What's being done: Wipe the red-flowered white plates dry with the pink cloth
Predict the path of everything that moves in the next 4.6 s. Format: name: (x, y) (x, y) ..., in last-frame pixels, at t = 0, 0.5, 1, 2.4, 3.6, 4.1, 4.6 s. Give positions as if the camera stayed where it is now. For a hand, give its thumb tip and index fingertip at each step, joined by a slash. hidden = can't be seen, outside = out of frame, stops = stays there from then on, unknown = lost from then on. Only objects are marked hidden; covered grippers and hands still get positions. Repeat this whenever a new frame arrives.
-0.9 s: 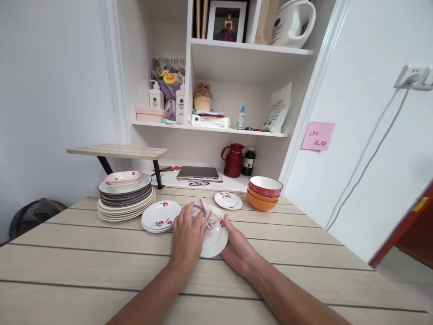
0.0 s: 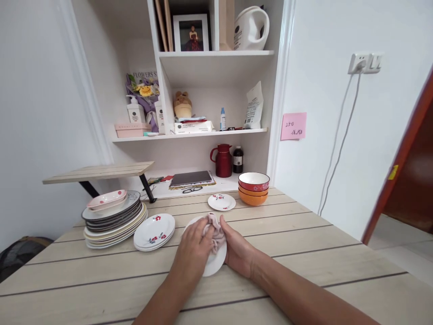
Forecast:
small white plate with red flowers: (205, 246) (204, 242) (207, 236) (207, 242) (204, 244) stops
pink cloth: (214, 233) (208, 229) (216, 234) (208, 228) (208, 230) (217, 242) (209, 233)
left hand: (208, 241)/(214, 227) (204, 237)/(204, 220) (213, 244)/(217, 233) (205, 236)/(209, 227) (206, 236)/(206, 225) (215, 247)/(219, 239) (210, 246)/(213, 232)

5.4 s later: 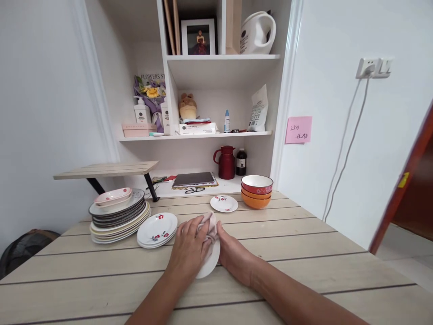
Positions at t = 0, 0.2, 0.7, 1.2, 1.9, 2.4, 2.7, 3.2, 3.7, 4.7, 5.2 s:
small white plate with red flowers: (202, 249) (202, 249) (206, 236) (207, 236) (213, 232) (208, 240) (210, 239) (208, 238) (205, 234) (209, 236) (209, 234)
pink cloth: (210, 229) (206, 232) (208, 232) (225, 248) (208, 231) (209, 232) (210, 234) (215, 237) (215, 239) (207, 234) (220, 248)
left hand: (205, 238)/(211, 222) (197, 233)/(199, 222) (208, 244)/(209, 227) (221, 258)/(236, 248) (200, 238)/(204, 225) (218, 253)/(215, 249) (208, 242)/(211, 218) (210, 240)/(219, 226) (219, 250)/(229, 240) (200, 233)/(209, 217) (213, 249)/(224, 231)
right hand: (217, 220)/(198, 228) (210, 229)/(199, 231) (220, 219)/(208, 224) (220, 219)/(206, 231) (223, 216)/(206, 220) (220, 219)/(206, 227) (220, 217)/(204, 224) (219, 218)/(205, 221) (223, 217)/(203, 228) (220, 219)/(204, 222) (223, 218)/(205, 226)

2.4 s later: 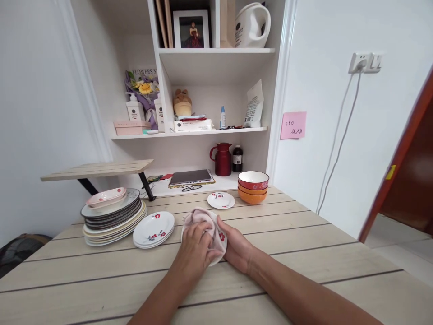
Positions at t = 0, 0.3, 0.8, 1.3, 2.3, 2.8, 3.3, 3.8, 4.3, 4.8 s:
small white plate with red flowers: (205, 238) (207, 237) (205, 236) (203, 232) (206, 234) (206, 232) (204, 234) (209, 230) (207, 233) (205, 237)
pink cloth: (206, 230) (207, 232) (212, 234) (212, 237) (205, 232) (218, 245) (212, 241) (214, 243) (211, 240) (199, 235)
left hand: (216, 251)/(213, 247) (206, 240)/(208, 216) (208, 238)/(216, 224) (216, 247)/(226, 238) (197, 232)/(206, 214) (211, 247)/(221, 228) (206, 240)/(214, 218) (210, 250)/(212, 222) (207, 241)/(217, 237) (192, 236)/(196, 226)

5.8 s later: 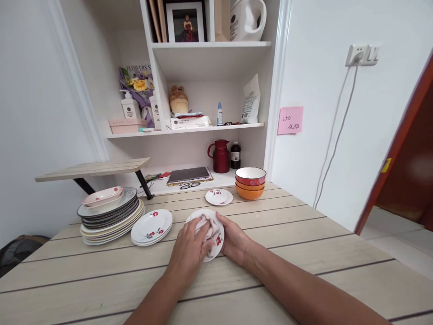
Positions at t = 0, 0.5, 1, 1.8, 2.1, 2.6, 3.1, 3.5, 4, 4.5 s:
pink cloth: (208, 234) (214, 239) (208, 235) (215, 240) (188, 224) (218, 240) (209, 235) (194, 226) (207, 231) (197, 230)
left hand: (210, 240)/(211, 225) (212, 248)/(225, 238) (203, 241)/(216, 234) (212, 245)/(219, 234) (187, 225)/(186, 214) (213, 245)/(219, 235) (206, 242)/(210, 232) (193, 228)/(196, 220) (208, 238)/(212, 228) (196, 232)/(198, 226)
right hand: (214, 214)/(204, 222) (215, 213)/(201, 222) (210, 220)/(206, 217) (214, 214)/(208, 214) (214, 214)/(208, 212) (214, 213)/(208, 215) (217, 211)/(204, 218) (211, 215)/(204, 218) (211, 215)/(207, 219) (213, 214)/(209, 216)

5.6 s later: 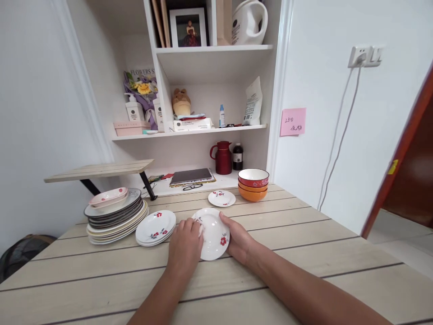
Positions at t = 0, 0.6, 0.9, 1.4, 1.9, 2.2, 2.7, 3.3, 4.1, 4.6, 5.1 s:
small white plate with red flowers: (210, 234) (212, 225) (209, 228) (210, 230) (208, 241) (207, 239) (211, 235) (212, 236) (215, 239) (216, 230) (202, 229)
pink cloth: (199, 227) (213, 242) (213, 239) (209, 235) (195, 228) (220, 242) (209, 226) (213, 228) (212, 236) (210, 233) (202, 235)
left hand: (199, 233)/(201, 229) (212, 245)/(217, 240) (211, 242)/(217, 235) (209, 240)/(215, 233) (195, 229)/(197, 220) (228, 259)/(230, 242) (210, 237)/(214, 226) (212, 239)/(218, 227) (209, 239)/(209, 216) (194, 216)/(211, 216) (196, 222)/(206, 219)
right hand: (218, 213)/(211, 216) (221, 216)/(219, 212) (216, 216)/(214, 214) (217, 216)/(217, 214) (211, 218)/(211, 221) (215, 216)/(216, 223) (215, 218)/(216, 216) (216, 216)/(214, 216) (217, 217)/(220, 220) (223, 213)/(224, 213) (225, 209)/(226, 194)

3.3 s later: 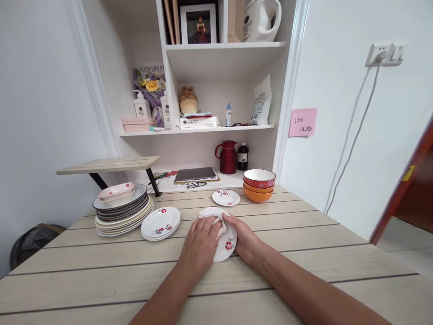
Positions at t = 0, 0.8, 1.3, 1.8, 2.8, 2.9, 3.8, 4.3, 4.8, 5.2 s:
small white plate with red flowers: (216, 234) (219, 237) (220, 229) (206, 227) (211, 232) (212, 236) (204, 227) (207, 229) stops
pink cloth: (217, 226) (217, 233) (215, 230) (206, 232) (208, 235) (207, 229) (212, 234) (212, 231) (209, 226) (206, 229)
left hand: (216, 236)/(222, 226) (213, 236)/(214, 213) (199, 213)/(216, 214) (201, 219)/(210, 217) (195, 216)/(214, 217) (196, 217)/(216, 218) (191, 216)/(207, 214) (193, 217)/(209, 214) stops
right hand: (221, 215)/(219, 214) (222, 216)/(224, 218) (228, 212)/(228, 212) (230, 207)/(231, 193) (222, 248)/(209, 240) (217, 242)/(201, 233) (224, 243)/(211, 236) (223, 240)/(209, 230) (222, 235)/(206, 223) (216, 234)/(200, 220)

